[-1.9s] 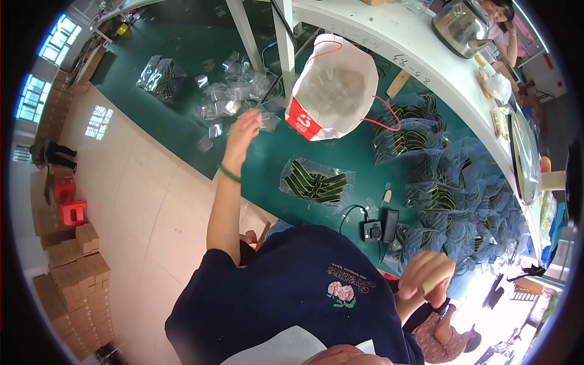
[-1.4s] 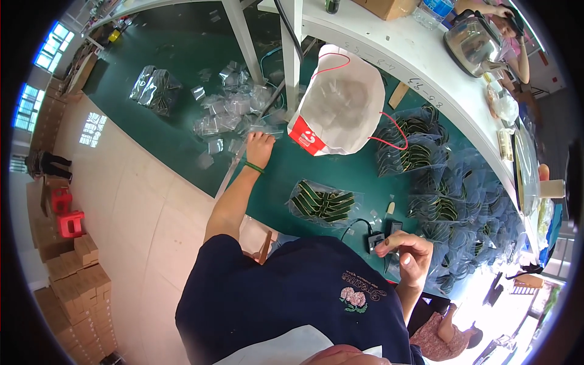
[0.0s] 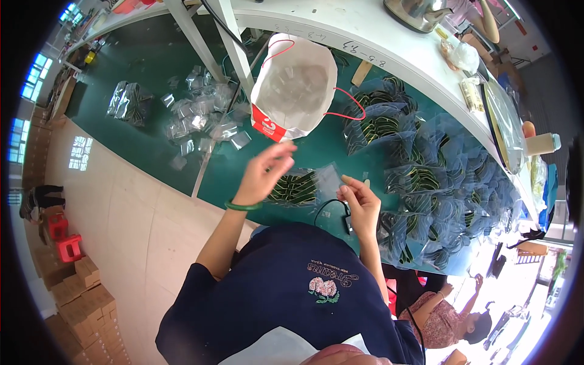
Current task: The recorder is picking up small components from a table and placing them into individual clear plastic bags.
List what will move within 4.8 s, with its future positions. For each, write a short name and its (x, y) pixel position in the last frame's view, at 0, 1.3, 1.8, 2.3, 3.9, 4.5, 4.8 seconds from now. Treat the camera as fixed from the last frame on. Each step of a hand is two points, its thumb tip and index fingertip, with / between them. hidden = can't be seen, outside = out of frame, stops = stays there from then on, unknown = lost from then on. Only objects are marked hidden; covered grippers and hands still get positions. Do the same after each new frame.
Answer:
clear sheet with green-yellow striped strips: (294, 188) (294, 188) (294, 188) (285, 180) stops
clear plastic film piece: (327, 180) (303, 192) (306, 185) (281, 187) (274, 180) (272, 174) (282, 185)
left hand: (291, 162)/(292, 145) (296, 189)/(302, 178) (270, 187)/(271, 177) (270, 207)/(271, 186) (272, 200)/(273, 188) (270, 199)/(271, 183) (273, 201)/(278, 184)
right hand: (344, 188)/(344, 177) (314, 201)/(320, 187) (309, 193)/(305, 184) (290, 193)/(286, 183) (293, 191)/(293, 186) (289, 189)/(290, 177) (291, 191)/(292, 174)

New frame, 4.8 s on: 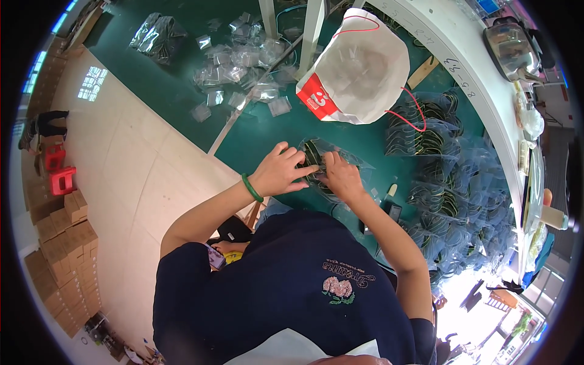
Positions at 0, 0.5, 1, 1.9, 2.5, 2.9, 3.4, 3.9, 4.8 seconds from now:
clear sheet with green-yellow striped strips: (319, 165) (322, 167) (318, 169) (323, 171) (328, 169) (331, 169) (331, 169) (331, 169) (319, 167)
clear plastic film piece: (319, 171) (322, 173) (322, 178) (322, 178) (323, 181) (326, 185) (328, 184) (328, 185) hidden
left hand: (304, 184)/(315, 168) (307, 186)/(319, 167) (300, 188)/(303, 172) (307, 189)/(315, 175) (318, 178)/(319, 173) (316, 176)/(322, 174) (320, 176)/(325, 175) (328, 185)/(325, 174) (313, 192)/(312, 172)
right hand: (323, 176)/(329, 160) (330, 182)/(324, 166) (329, 191)/(318, 167) (328, 179)/(332, 170) (333, 184)/(331, 172) (339, 184)/(335, 171) (340, 181)/(332, 176) (330, 190)/(329, 181) (328, 179)/(331, 176)

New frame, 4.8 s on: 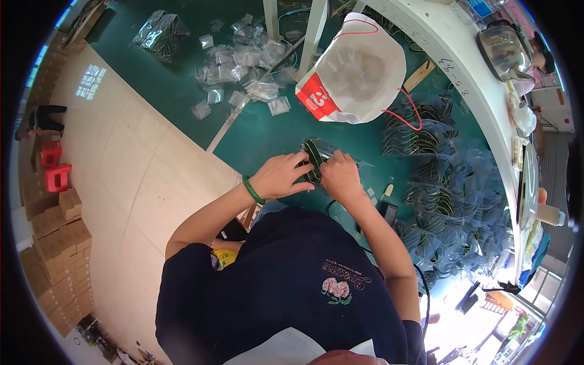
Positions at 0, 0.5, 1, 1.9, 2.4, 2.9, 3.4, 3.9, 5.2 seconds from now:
left hand: (311, 188)/(310, 168) (310, 190)/(309, 169) (311, 190)/(310, 169) (300, 193)/(303, 173) (296, 191)/(300, 174) (293, 189)/(302, 172) (294, 185)/(303, 175) (296, 183)/(304, 175) (304, 180)/(316, 171)
right hand: (326, 176)/(329, 174) (324, 175)/(326, 176) (325, 172)/(328, 174) (314, 178)/(322, 170) (313, 177)/(322, 168) (314, 177)/(324, 168) (309, 176)/(321, 168) (315, 189)/(320, 173) (321, 183)/(323, 162)

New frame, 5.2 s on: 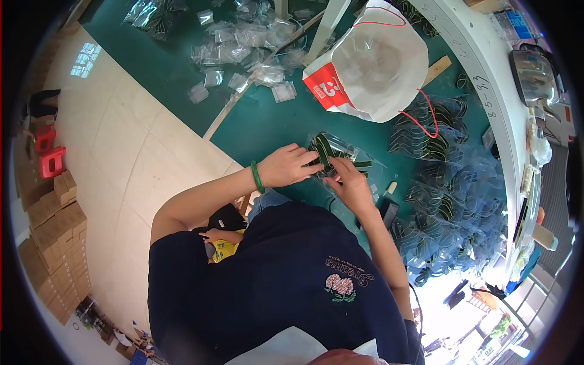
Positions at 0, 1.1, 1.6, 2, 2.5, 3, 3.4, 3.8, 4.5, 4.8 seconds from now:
clear sheet with green-yellow striped strips: (328, 158) (346, 163) (342, 165) (338, 161) (337, 161) (336, 160) (332, 162) (339, 164) stops
clear plastic film piece: (327, 177) (344, 170) (343, 171) (336, 173) hidden hidden hidden hidden hidden hidden
small clear plastic bag: (284, 92) (284, 92) (284, 92) (284, 92) (284, 92) (284, 92) (284, 92) (288, 90) (354, 168) (361, 169)
left hand: (308, 176)/(321, 169) (336, 192)/(341, 185) (335, 174)/(335, 157) (321, 186)/(318, 168) (319, 186)/(314, 173) (320, 186)/(308, 175) (318, 187)/(307, 178) (289, 106)/(292, 92) (335, 156)/(346, 149) (350, 172)/(356, 161)
right hand: (326, 181)/(330, 159) (343, 198)/(342, 188) (356, 176)/(355, 163) (343, 185)/(336, 164) (337, 173)/(337, 164) (335, 176)/(330, 169) (338, 165)/(338, 163) (358, 175)/(366, 173) (374, 176)/(378, 167) (376, 182)/(377, 172)

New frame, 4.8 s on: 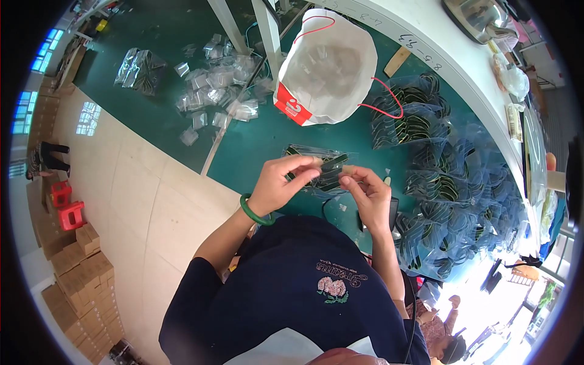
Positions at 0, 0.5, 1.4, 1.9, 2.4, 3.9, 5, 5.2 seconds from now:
clear sheet with green-yellow striped strips: (318, 171) (318, 171) (318, 171) (318, 171) (318, 171) (327, 172) (329, 171) (332, 174)
small clear plastic bag: (331, 170) (247, 110) (323, 137) (330, 179) (329, 177) (341, 186) (344, 180) (344, 179)
left hand: (314, 173)/(318, 162) (252, 118)/(242, 106) (326, 156)/(334, 127) (318, 179)/(327, 172) (314, 175)/(311, 173) (322, 190)/(321, 185) (331, 188)/(336, 178) (329, 184)/(334, 171)
right hand: (348, 177)/(348, 168) (333, 79)/(336, 75) (342, 161)/(344, 156) (347, 191)/(347, 184) (348, 195)/(349, 186) (346, 196)/(348, 187) (347, 191)/(353, 174) (358, 193)/(362, 180)

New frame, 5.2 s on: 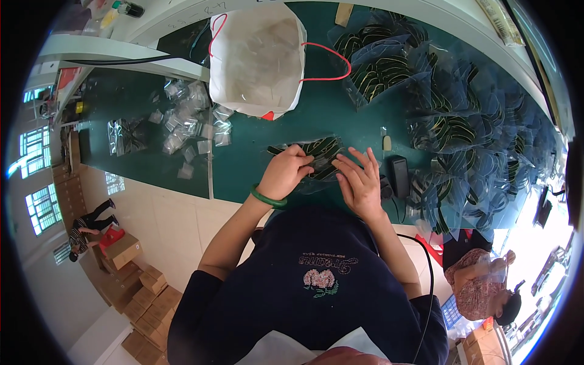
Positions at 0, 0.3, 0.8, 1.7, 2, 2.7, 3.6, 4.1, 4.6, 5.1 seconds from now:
left hand: (311, 173)/(312, 157) (314, 171)/(316, 156) (314, 166)/(316, 161) (313, 164)/(314, 161) (315, 161)/(314, 156) (321, 171)/(314, 162) (321, 168)/(315, 145) (322, 172)/(318, 159) (325, 169)/(322, 155) (326, 167)/(326, 144)
right hand: (340, 175)/(337, 161) (345, 174)/(345, 159) (343, 176)/(342, 161) (341, 176)/(338, 165) (346, 170)/(343, 157) (344, 174)/(344, 159) (324, 194)/(335, 159) (350, 186)/(352, 169) (349, 178)/(363, 155) (338, 183)/(349, 160)

